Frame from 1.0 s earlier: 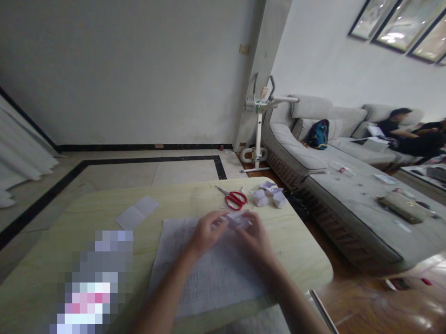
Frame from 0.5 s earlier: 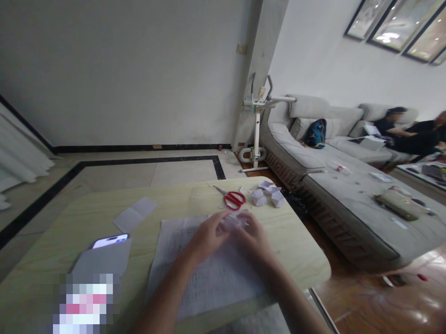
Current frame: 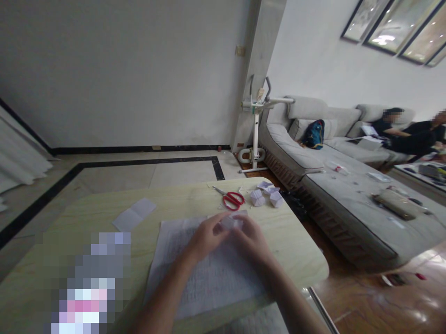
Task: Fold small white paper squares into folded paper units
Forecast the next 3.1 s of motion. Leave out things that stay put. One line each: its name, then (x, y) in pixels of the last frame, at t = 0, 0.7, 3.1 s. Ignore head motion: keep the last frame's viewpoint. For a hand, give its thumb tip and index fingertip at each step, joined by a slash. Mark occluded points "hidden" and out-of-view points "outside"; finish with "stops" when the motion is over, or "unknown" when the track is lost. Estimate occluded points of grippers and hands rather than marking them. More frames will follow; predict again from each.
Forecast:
folded white paper unit: (231, 224) (242, 221) hidden
left hand: (228, 231)/(231, 214) (223, 223)/(224, 209) (199, 199)/(204, 202)
right hand: (234, 229)/(232, 219) (246, 226)/(246, 214) (134, 217)/(146, 203)

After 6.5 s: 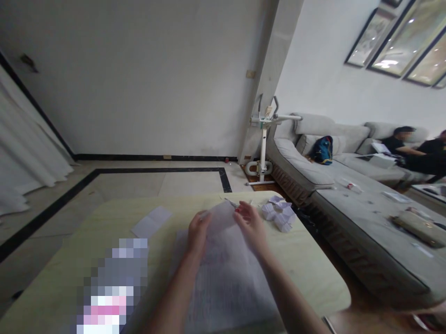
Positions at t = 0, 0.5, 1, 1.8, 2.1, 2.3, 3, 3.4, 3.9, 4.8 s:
small white paper square: (222, 218) (221, 219) (224, 222) (225, 228) (229, 231) (228, 230) (224, 232) stops
left hand: (212, 213)/(210, 210) (216, 217)/(214, 216) (213, 216)/(214, 218) (222, 221)/(221, 225) (226, 224)/(225, 230) (229, 226)/(228, 228) (222, 222)/(221, 229) stops
right hand: (235, 213)/(239, 203) (233, 216)/(231, 221) (241, 212)/(236, 220) (234, 218)/(229, 224) (230, 219)/(230, 226) (230, 219)/(231, 224) (229, 221)/(229, 230) (228, 221)/(230, 230) (227, 221)/(230, 229) (230, 219)/(231, 225)

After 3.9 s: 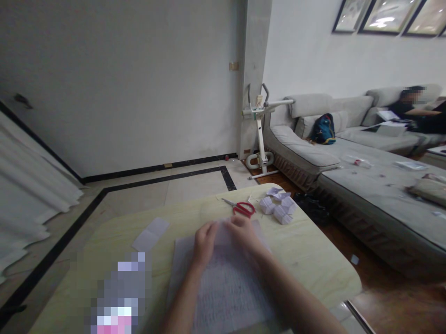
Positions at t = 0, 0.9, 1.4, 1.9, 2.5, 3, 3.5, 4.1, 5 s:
left hand: (219, 224)/(220, 232) (218, 223)/(217, 232) (216, 222)/(218, 229) (216, 222)/(215, 225) (218, 222)/(218, 225) (216, 221)/(217, 223) (216, 222)/(218, 224) (218, 223)/(220, 226) (222, 225)/(224, 228)
right hand: (226, 222)/(229, 230) (227, 220)/(230, 226) (226, 222)/(228, 227) (228, 221)/(228, 215) (224, 226)/(225, 234) (224, 226)/(227, 236) (224, 227)/(227, 236) (226, 223)/(223, 223) (227, 221)/(227, 225)

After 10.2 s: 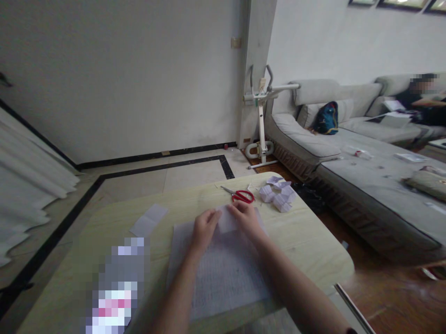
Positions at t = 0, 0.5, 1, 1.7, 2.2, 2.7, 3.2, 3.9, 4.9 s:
small white paper square: (227, 219) (228, 218) (229, 214) (230, 211) (226, 214) (221, 213) (220, 214) (220, 211) (223, 215)
left hand: (221, 212)/(220, 220) (224, 214)/(224, 220) (227, 215)/(227, 219) (226, 215)/(227, 221) (221, 212)/(222, 214) (216, 211)/(217, 210) unknown
right hand: (229, 205)/(232, 213) (230, 204)/(232, 211) (232, 202)/(233, 210) (236, 200)/(234, 205) (231, 203)/(230, 209) (226, 210)/(227, 214) (228, 211)/(223, 210) (226, 209)/(221, 207) (226, 208)/(224, 212)

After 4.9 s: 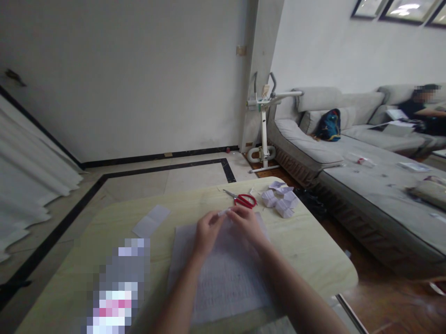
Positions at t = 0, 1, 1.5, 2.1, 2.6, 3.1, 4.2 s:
left hand: (226, 216)/(226, 215) (223, 214)/(224, 214) (223, 214)/(226, 214) (224, 218)/(229, 212) (230, 220)/(235, 215) stops
right hand: (228, 212)/(227, 215) (227, 213)/(224, 215) (227, 213)/(226, 215) (232, 214)/(231, 212) (236, 216)/(234, 210) (235, 218)/(234, 211) (236, 215)/(237, 218)

